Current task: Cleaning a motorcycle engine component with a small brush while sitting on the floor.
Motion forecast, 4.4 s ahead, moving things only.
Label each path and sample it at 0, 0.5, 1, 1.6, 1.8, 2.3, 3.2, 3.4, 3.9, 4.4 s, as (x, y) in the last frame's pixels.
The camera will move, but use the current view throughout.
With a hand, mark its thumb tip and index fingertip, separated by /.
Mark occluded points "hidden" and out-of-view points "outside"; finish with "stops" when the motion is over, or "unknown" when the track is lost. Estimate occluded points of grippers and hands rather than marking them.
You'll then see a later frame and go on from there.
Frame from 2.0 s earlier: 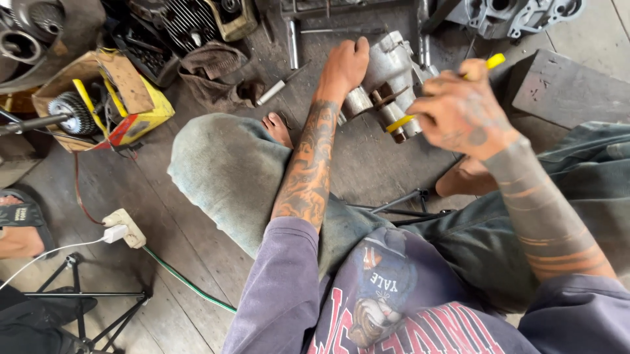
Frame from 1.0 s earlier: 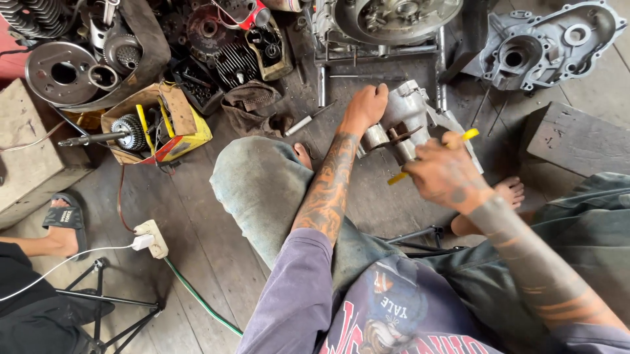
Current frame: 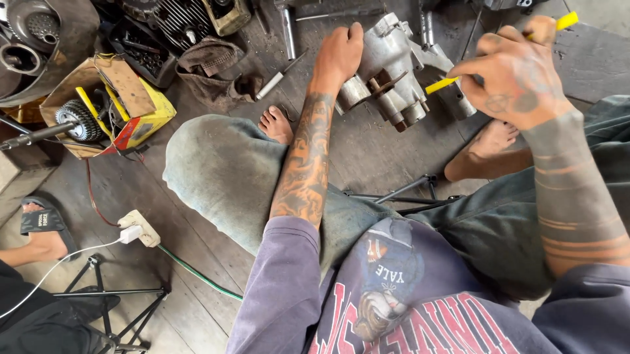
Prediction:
small yellow wire brush: (501, 54) (494, 65) (452, 82) (474, 81) (458, 96) (473, 81) (457, 109) (456, 96) (466, 90) (488, 78)
left hand: (355, 26)/(352, 50) (354, 26)/(351, 53) (353, 27)/(348, 56) (352, 27)/(347, 53) (352, 27)/(346, 52) (349, 28)/(341, 60) (348, 29)/(339, 58) (346, 30)/(338, 59) (347, 28)/(340, 54) (347, 28)/(338, 59)
right hand: (466, 77)/(454, 78) (457, 87)/(445, 87) (430, 101)/(417, 104) (454, 99)/(439, 100) (445, 105)/(430, 107) (450, 95)/(435, 97) (444, 117)/(432, 111) (442, 107)/(431, 100) (443, 102)/(432, 102) (452, 92)/(443, 89)

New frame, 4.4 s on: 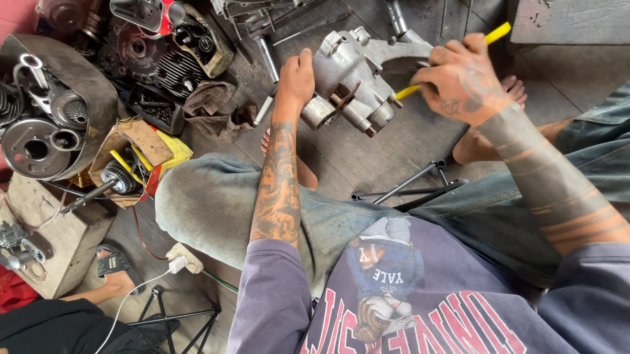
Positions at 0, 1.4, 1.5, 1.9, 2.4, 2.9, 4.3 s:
small yellow wire brush: (453, 63) (438, 67) (450, 74) (462, 84) (462, 62) (440, 60) outside
silver engine casing with tubular arm: (354, 69) (358, 72) (357, 74) (364, 93) (368, 112) (375, 128) (392, 87)
left hand: (304, 50)/(307, 79) (312, 56)/(314, 82) (312, 60)/(314, 86) (313, 88)/(316, 116) (345, 142)/(326, 145) (355, 175)/(340, 170) (352, 151)/(334, 145)
right hand: (420, 86)/(409, 86) (422, 68)/(415, 62) (429, 76)/(423, 70) (446, 80)/(442, 75) (443, 75)/(463, 74) (422, 74)/(437, 71) (444, 29)/(490, 4)

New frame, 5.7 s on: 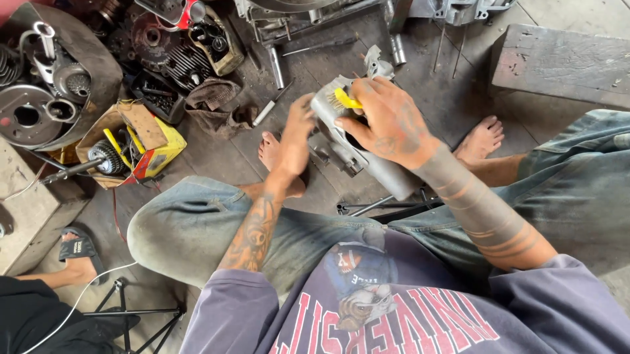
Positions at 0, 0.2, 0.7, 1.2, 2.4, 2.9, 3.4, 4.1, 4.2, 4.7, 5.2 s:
small yellow wire brush: (355, 105) (345, 94) (346, 99) (372, 103) (383, 114) (384, 111) (415, 75) (397, 146) (386, 144) (357, 142) (335, 117)
silver engine casing with tubular arm: (352, 133) (342, 135) (318, 138) (320, 135) (333, 142) (331, 138) (332, 136) (350, 125) (347, 126) (318, 140) (300, 116)
left hand: (311, 118)/(310, 96) (310, 105)/(311, 91) (292, 91)/(305, 86) (289, 95)/(303, 88) (318, 95)/(332, 91) (314, 90)/(330, 88) (313, 88)/(330, 86) (320, 83)/(330, 79) (321, 84)/(330, 79) (269, 112)/(293, 102) (241, 93)/(267, 76)
right hand: (340, 121)/(361, 103) (328, 114)/(345, 96) (342, 100)/(323, 96) (374, 106)/(370, 104) (366, 138)/(368, 141) (366, 130)/(370, 133) (392, 91)/(392, 87) (379, 178)/(390, 133) (364, 189)/(385, 138) (349, 190)/(351, 145) (331, 167)/(323, 126)

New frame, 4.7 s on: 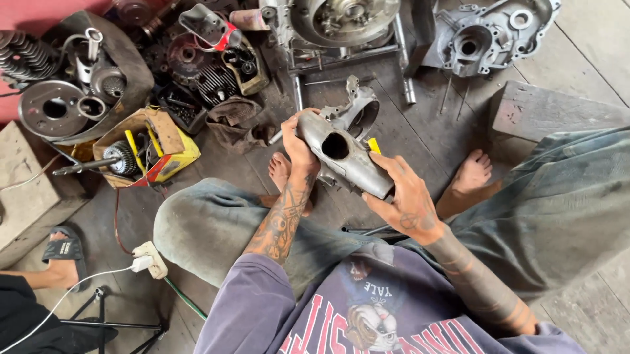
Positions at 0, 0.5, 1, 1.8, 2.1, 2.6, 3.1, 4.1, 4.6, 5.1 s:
small yellow wire brush: (378, 153) (364, 127) (357, 123) (397, 116) (402, 66) (379, 79) (359, 75) (359, 91) (359, 89) (364, 91)
silver engine casing with tubular arm: (341, 149) (327, 127) (323, 124) (322, 119) (326, 117) (330, 124) (322, 125) stops
left hand: (298, 120)/(320, 115) (272, 103)/(297, 91) (279, 88)/(298, 87) (312, 101)/(276, 74) (310, 111)/(289, 85) (319, 114)/(298, 90) (311, 119)/(289, 92) (308, 121)/(288, 94) (308, 121)/(288, 92) (305, 126)/(286, 92)
right hand: (366, 195)/(372, 156) (354, 172)/(353, 133) (348, 163)/(349, 127) (393, 130)/(375, 88) (408, 71)/(394, 42) (371, 89)/(371, 91) (342, 107)/(350, 103) (338, 116)/(348, 115) (336, 114)/(348, 113) (345, 114)/(359, 113)

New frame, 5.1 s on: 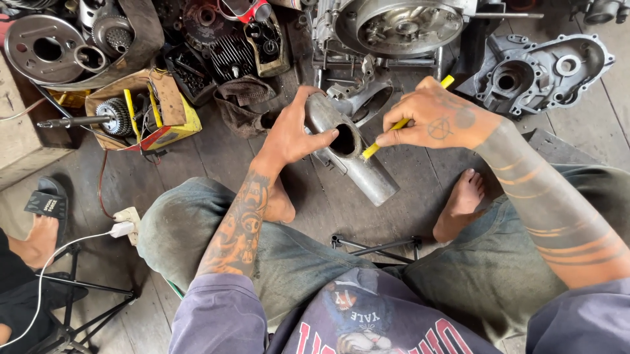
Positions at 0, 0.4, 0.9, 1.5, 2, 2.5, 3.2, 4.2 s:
small yellow wire brush: (406, 119) (405, 107) (407, 103) (408, 115) (424, 122) (453, 177) (390, 149) (405, 162)
silver engine casing with tubular arm: (348, 144) (345, 143) (346, 142) (347, 143) (350, 146) (356, 145) (356, 140) (359, 136)
left hand: (328, 136)/(317, 93) (327, 135)/(316, 92) (328, 135)/(317, 92) (335, 130)/(319, 90) (332, 137)/(321, 94) (339, 136)/(326, 91) (341, 129)/(329, 90) (348, 125)/(330, 88)
right hand: (378, 138)/(392, 139) (377, 132)/(393, 130) (375, 129)/(387, 129) (376, 133)/(388, 136) (423, 139)/(417, 121) (464, 201)/(448, 161) (407, 187)/(394, 149) (428, 180)/(409, 150)

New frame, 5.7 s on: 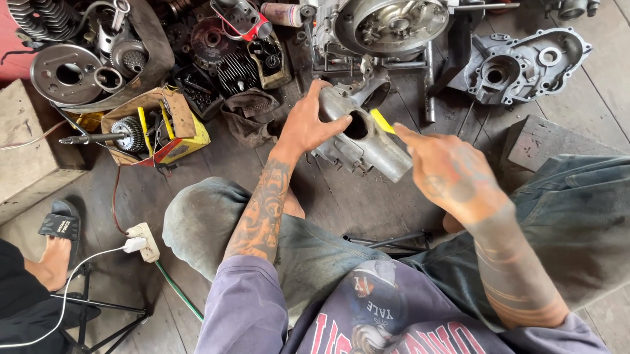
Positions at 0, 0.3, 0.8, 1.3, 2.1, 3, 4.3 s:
small yellow wire brush: (396, 134) (393, 129) (400, 139) (406, 144) (400, 144) (389, 132) (399, 144)

